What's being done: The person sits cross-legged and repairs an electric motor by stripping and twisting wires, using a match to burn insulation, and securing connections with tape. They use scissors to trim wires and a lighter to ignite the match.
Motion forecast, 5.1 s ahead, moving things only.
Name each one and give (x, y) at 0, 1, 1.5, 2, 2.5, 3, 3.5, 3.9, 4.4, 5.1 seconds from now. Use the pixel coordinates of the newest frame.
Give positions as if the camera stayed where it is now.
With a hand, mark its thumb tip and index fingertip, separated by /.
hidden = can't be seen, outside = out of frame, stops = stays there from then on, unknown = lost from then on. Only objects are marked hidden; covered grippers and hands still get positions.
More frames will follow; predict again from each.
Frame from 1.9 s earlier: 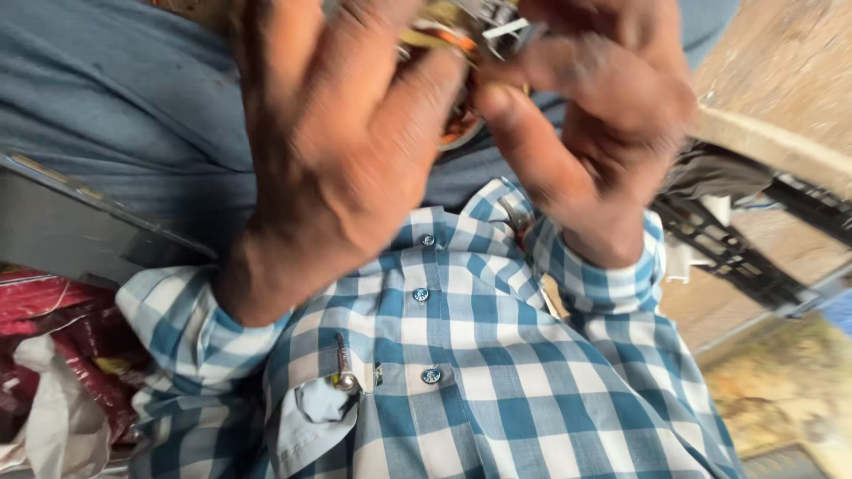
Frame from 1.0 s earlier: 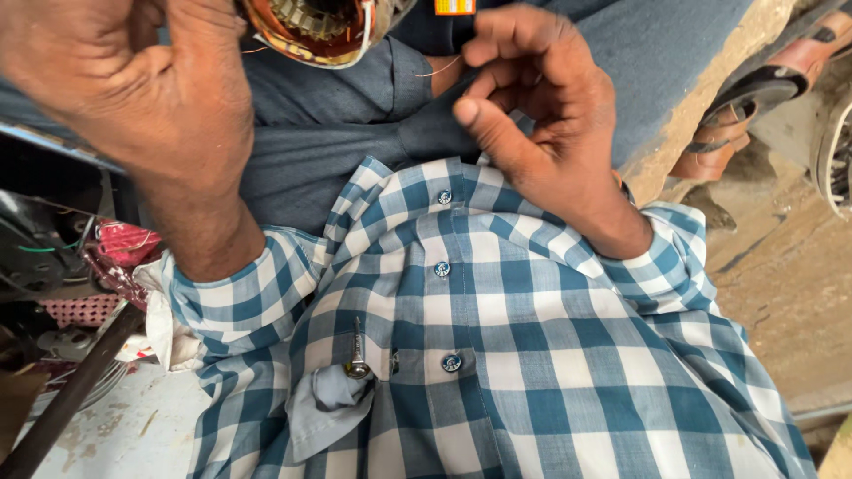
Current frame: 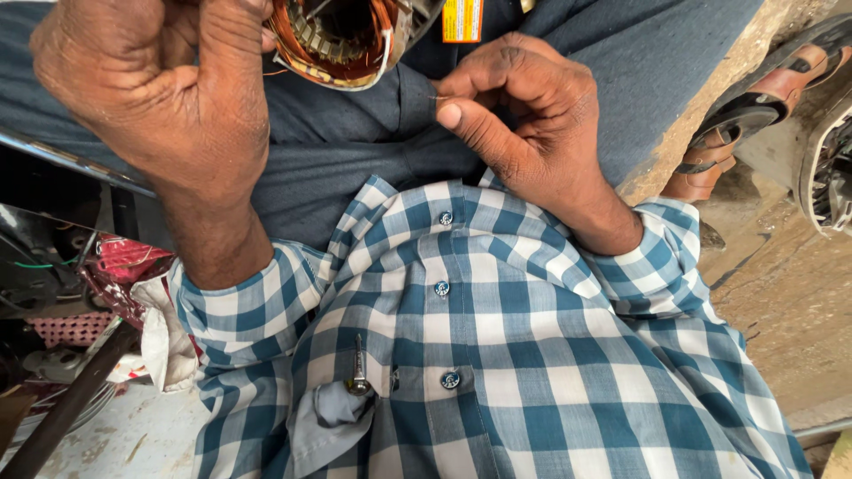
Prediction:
copper-wound motor stator: (339, 29) (329, 31) (313, 38) (291, 59) (311, 35) (274, 11) (295, 43) (301, 51) (268, 16) (281, 35)
left hand: outside outside (307, 39)/(279, 31) (260, 48)/(230, 45) (276, 39)/(253, 29) (301, 82)/(271, 27) (273, 62)/(246, 51) (278, 75)/(264, 68) (319, 83)/(315, 70) (196, 140)/(176, 110)
right hand: (446, 109)/(449, 103) (378, 108)/(393, 108) (383, 134)/(355, 113) (418, 156)/(362, 132) (340, 151)/(305, 129) (239, 76)/(204, 41) outside outside (424, 52)/(410, 16) (281, 83)/(285, 66)

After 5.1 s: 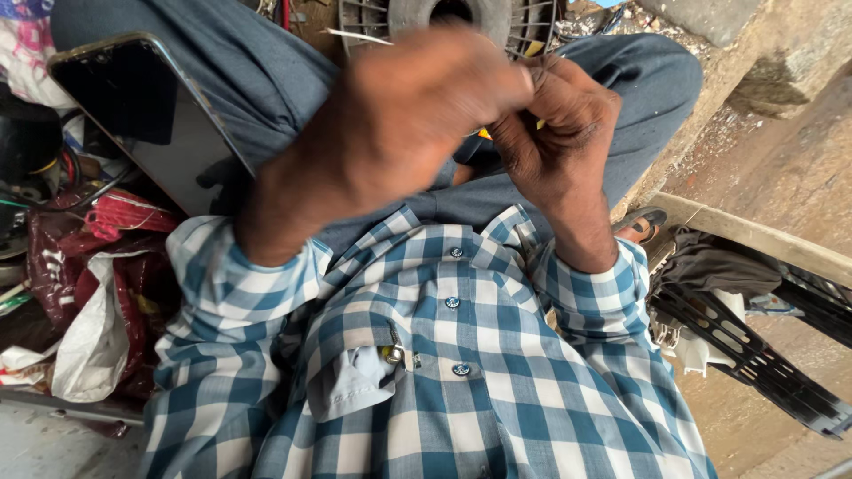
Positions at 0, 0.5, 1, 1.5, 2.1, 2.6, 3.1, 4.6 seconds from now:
thin white insulation sleeve: (359, 36) (422, 49) (391, 96) (356, 148) (483, 218) (491, 208) hidden (518, 210)
orange-handled scissors: (546, 261) (546, 261) (546, 261) (546, 261) (533, 262) (525, 263) (543, 277) (521, 259)
left hand: (482, 99)/(499, 78) (392, 58)/(384, 48) (187, 57)/(202, 69) (369, 155)/(357, 144) (494, 228)/(485, 214) (480, 214)/(480, 204) (523, 231)/(521, 218) (526, 224)/(529, 216)
right hand: (477, 101)/(487, 93) (491, 95)/(504, 94) (498, 93)/(508, 91) (504, 132)/(545, 70) (484, 253)/(496, 237) (520, 272)/(530, 241) (522, 316)/(537, 251) (501, 299)/(512, 238)

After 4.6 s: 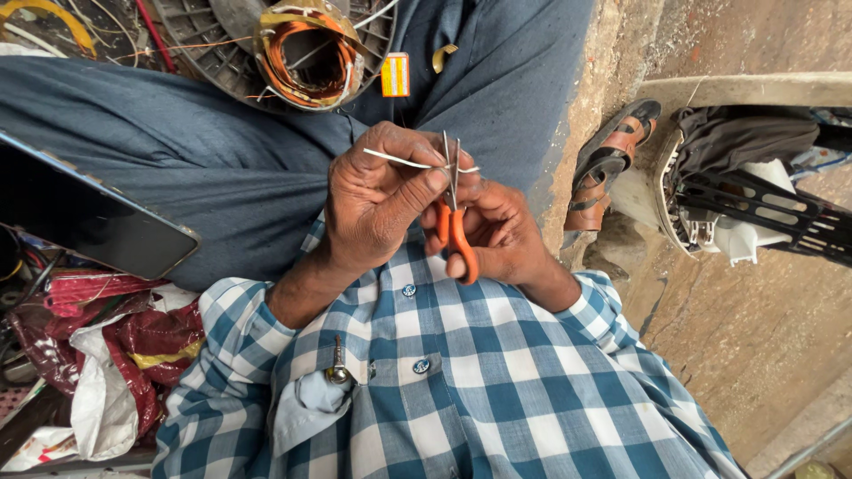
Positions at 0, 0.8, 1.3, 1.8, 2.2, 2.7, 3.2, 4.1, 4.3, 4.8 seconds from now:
thin white insulation sleeve: (419, 162) (428, 159) (401, 210) (375, 219) (452, 148) (403, 104) (464, 79) (476, 73) stops
orange-handled scissors: (454, 217) (461, 216) (494, 208) (490, 193) hidden hidden hidden hidden hidden hidden
left hand: (438, 175)/(434, 165) (449, 168)/(446, 165) (423, 199)/(422, 195) (355, 222)/(346, 219) (327, 200)/(326, 206) (331, 113)/(320, 96) (404, 90)/(408, 77) (415, 95)/(414, 93) (415, 94)/(412, 97) (410, 96)/(410, 101)
right hand: (455, 269)/(443, 195) (463, 259)/(439, 189) (489, 236)/(500, 202) (386, 232)/(392, 205) (441, 152)/(442, 151) (414, 97)/(396, 80) (450, 90)/(445, 89) (457, 87)/(462, 65) stops

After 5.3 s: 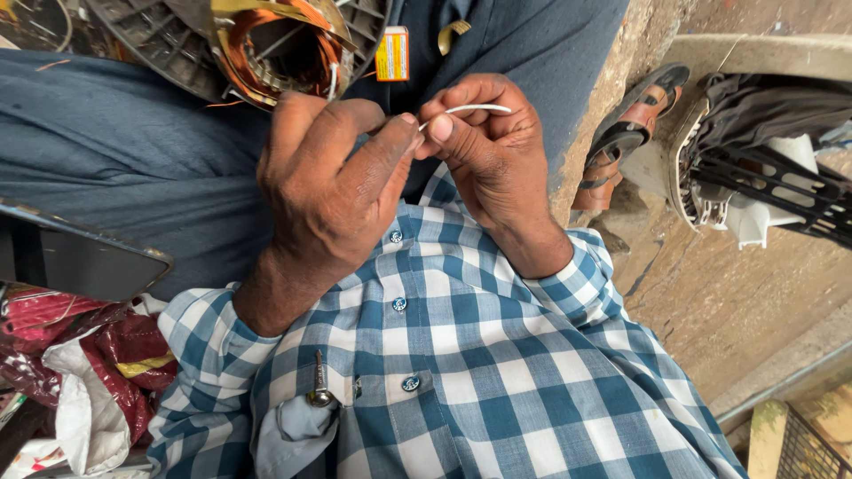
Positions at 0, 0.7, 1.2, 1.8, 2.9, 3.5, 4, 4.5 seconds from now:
thin white insulation sleeve: (469, 108) (456, 113) (452, 108) (442, 93) (415, 78) (399, 107) (359, 123) (312, 142)
left hand: (421, 130)/(410, 117) (400, 142)/(390, 136) (402, 151)/(379, 129) (363, 128)/(361, 126) (344, 105)/(332, 108) (373, 141)/(350, 104) (370, 149)/(348, 136) (353, 214)/(328, 203)
right hand: (445, 121)/(451, 97) (431, 135)/(438, 115) (429, 133)/(437, 103) (416, 117)/(426, 88) (388, 106)/(400, 76) (366, 130)/(379, 97) (356, 138)/(365, 109) (320, 206)/(321, 163)

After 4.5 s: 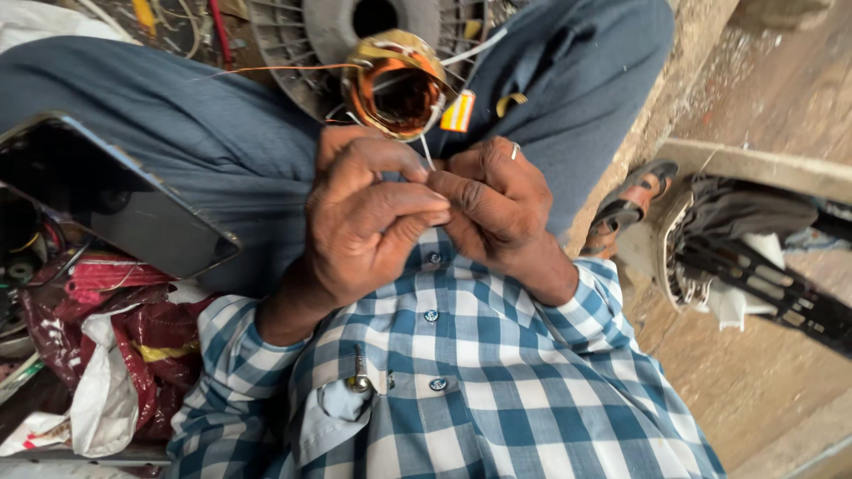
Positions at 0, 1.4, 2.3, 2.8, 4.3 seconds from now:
copper-wound motor stator: (397, 87) (384, 80) (400, 86) (414, 87) (408, 75)
thin white insulation sleeve: (427, 152) hidden (430, 102) stops
left hand: (453, 209)/(437, 196) (388, 113)/(366, 86) (454, 149)/(407, 113) (444, 153)/(444, 132) (437, 104)/(414, 90)
right hand: (416, 204)/(430, 169) (418, 130)/(414, 106) (414, 32)/(420, 39) (445, 33)/(457, 44) (434, 72)/(431, 66)

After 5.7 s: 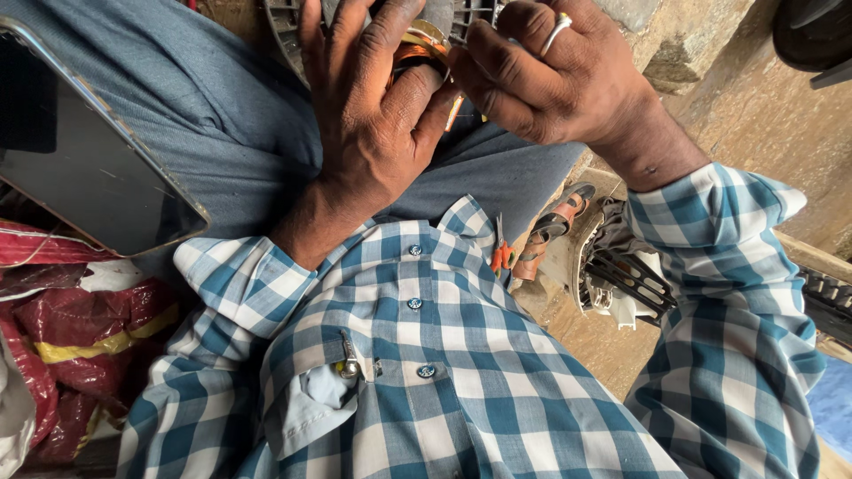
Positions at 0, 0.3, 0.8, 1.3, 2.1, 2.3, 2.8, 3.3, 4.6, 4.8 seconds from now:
copper-wound motor stator: (421, 64) (421, 63) (425, 67) (431, 69) (445, 82) (455, 77) (452, 72) (443, 82) (438, 62) (438, 61)
left hand: (462, 86)/(436, 72) (467, 88)/(437, 80) (459, 94)/(439, 79) (403, 56)/(408, 28) (446, 52)/(452, 48) (448, 52)/(470, 42) (440, 46)/(466, 33) (426, 54)/(454, 36) (450, 84)/(454, 50) (459, 77)/(448, 54)
right hand: (470, 79)/(458, 56) (465, 74)/(463, 66) (491, 49)/(478, 26) (520, 51)/(530, 46) (466, 96)/(467, 92) (469, 90)/(469, 89) (464, 88)/(469, 77) (457, 74)/(463, 84) (476, 67)/(486, 57) (481, 76)/(475, 82)

